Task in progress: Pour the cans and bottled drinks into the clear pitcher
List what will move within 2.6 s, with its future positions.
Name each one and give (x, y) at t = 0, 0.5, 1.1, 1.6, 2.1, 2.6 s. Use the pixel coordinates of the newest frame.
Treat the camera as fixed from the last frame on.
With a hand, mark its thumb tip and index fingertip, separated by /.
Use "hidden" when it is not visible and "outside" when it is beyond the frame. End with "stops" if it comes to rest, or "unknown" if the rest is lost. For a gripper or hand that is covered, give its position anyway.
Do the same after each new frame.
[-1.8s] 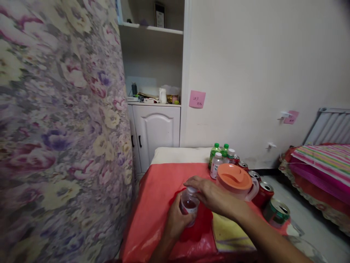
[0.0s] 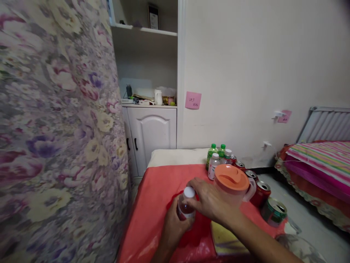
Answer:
small clear plastic bottle with pink and white label: (186, 207) (187, 208) (188, 188) (197, 160) (202, 164) (202, 163)
white bottle cap: (189, 192) (190, 194) (193, 167) (198, 160) (202, 155) (204, 152)
left hand: (195, 214)/(188, 198) (195, 215)/(189, 198) (184, 207)/(172, 189) (178, 206)/(173, 194) (176, 204)/(172, 195) (171, 198)/(168, 193)
right hand: (187, 201)/(187, 189) (191, 200)/(190, 194) (192, 173)/(188, 168) (196, 153)/(197, 149) (202, 156)/(203, 154) (204, 154)/(201, 149)

